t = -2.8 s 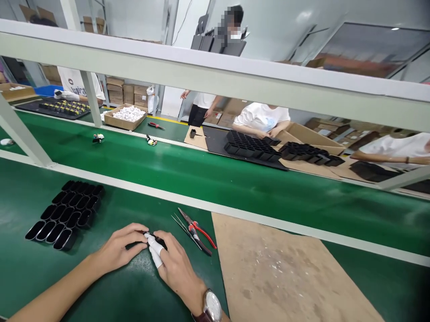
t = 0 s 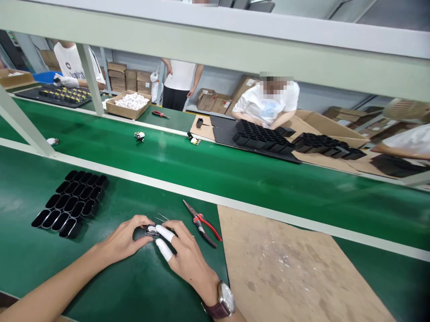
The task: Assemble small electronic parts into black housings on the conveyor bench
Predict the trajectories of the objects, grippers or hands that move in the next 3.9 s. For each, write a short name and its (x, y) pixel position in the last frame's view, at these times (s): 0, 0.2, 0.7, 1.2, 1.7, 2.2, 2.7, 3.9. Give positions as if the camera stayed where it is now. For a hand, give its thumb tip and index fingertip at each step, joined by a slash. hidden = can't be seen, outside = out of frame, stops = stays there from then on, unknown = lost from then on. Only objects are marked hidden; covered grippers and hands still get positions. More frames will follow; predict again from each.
black housing with white insert: (149, 232) (141, 230) (146, 233) (150, 235) (158, 232) (152, 222) (163, 231) (189, 180)
white electronic part with wires: (52, 141) (52, 141) (52, 141) (52, 141) (52, 141) (52, 141) (52, 141) (124, 158)
left hand: (150, 236)/(152, 223) (149, 235)/(152, 223) (149, 236)/(151, 225) (150, 239)/(153, 232) (151, 233)/(151, 231) (141, 209)/(140, 210) (150, 219)/(154, 209) (132, 162)/(130, 155)
right hand: (164, 237)/(157, 225) (160, 239)/(150, 227) (160, 240)/(150, 226) (161, 241)/(155, 229) (163, 240)/(161, 228) (185, 229)/(174, 222) (164, 243)/(155, 240) (159, 245)/(157, 241)

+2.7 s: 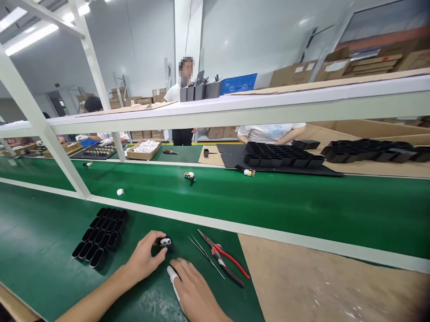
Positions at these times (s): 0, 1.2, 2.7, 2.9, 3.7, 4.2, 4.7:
black housing with white insert: (163, 243) (180, 203) stops
white electronic part with wires: (120, 191) (143, 193) (166, 250) (166, 250) (174, 260) (173, 269) (178, 254)
black oval housing: hidden hidden (146, 236) (146, 244) (151, 252) (156, 254) (158, 258)
left hand: (164, 247)/(167, 237) (148, 196)/(147, 190) (151, 234)/(148, 240) (155, 241)/(152, 249) (156, 263)/(162, 238) (155, 269)/(163, 237) (164, 271)/(165, 245)
right hand: (180, 278)/(171, 273) (176, 280)/(174, 276) (182, 269)/(178, 267) (176, 263)/(171, 250) (178, 273)/(172, 245) (182, 277)/(171, 249) (186, 261)/(178, 245)

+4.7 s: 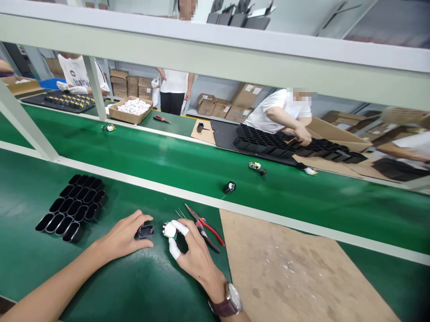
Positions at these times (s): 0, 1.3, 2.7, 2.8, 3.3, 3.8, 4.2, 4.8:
white electronic part with wires: (169, 230) (163, 238) (158, 233) (158, 235) stops
black oval housing: (145, 232) (152, 234) (156, 237) (156, 237) stops
left hand: (151, 244)/(153, 219) (156, 242)/(160, 226) (154, 244)/(158, 243) (154, 243)/(157, 243) (155, 242)/(156, 246) (156, 243)/(159, 244) (155, 244)/(158, 244) (156, 248)/(162, 226)
right hand: (177, 236)/(171, 222) (169, 247)/(171, 223) (167, 244)/(159, 231) (167, 244)/(158, 231) (167, 245)/(161, 232) (169, 246)/(162, 232) (170, 245)/(165, 234) (189, 228)/(183, 217)

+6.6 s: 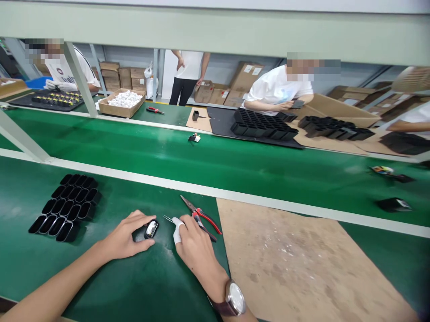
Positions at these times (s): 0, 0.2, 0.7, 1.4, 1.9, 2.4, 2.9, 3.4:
metal tweezers: (175, 224) (171, 225) (174, 227) (174, 227) (179, 225) (199, 225) stops
white electronic part with wires: (151, 229) (153, 233) (147, 234) (147, 229) (153, 195) (159, 166) stops
black oval housing: (150, 230) (152, 233) (145, 236) (147, 232) (146, 222) (158, 168) stops
left hand: (152, 239)/(158, 218) (150, 243)/(160, 225) (150, 246)/(159, 228) (148, 239)/(154, 240) (138, 213)/(133, 212) (149, 167)/(147, 168) (123, 150)/(125, 151) (86, 218)/(81, 216)
right hand: (185, 232)/(176, 228) (181, 231)/(168, 224) (170, 236)/(156, 231) (161, 240)/(152, 228) (184, 228)/(175, 223) (194, 219)/(186, 216) (174, 232)/(170, 232) (166, 241)/(159, 241)

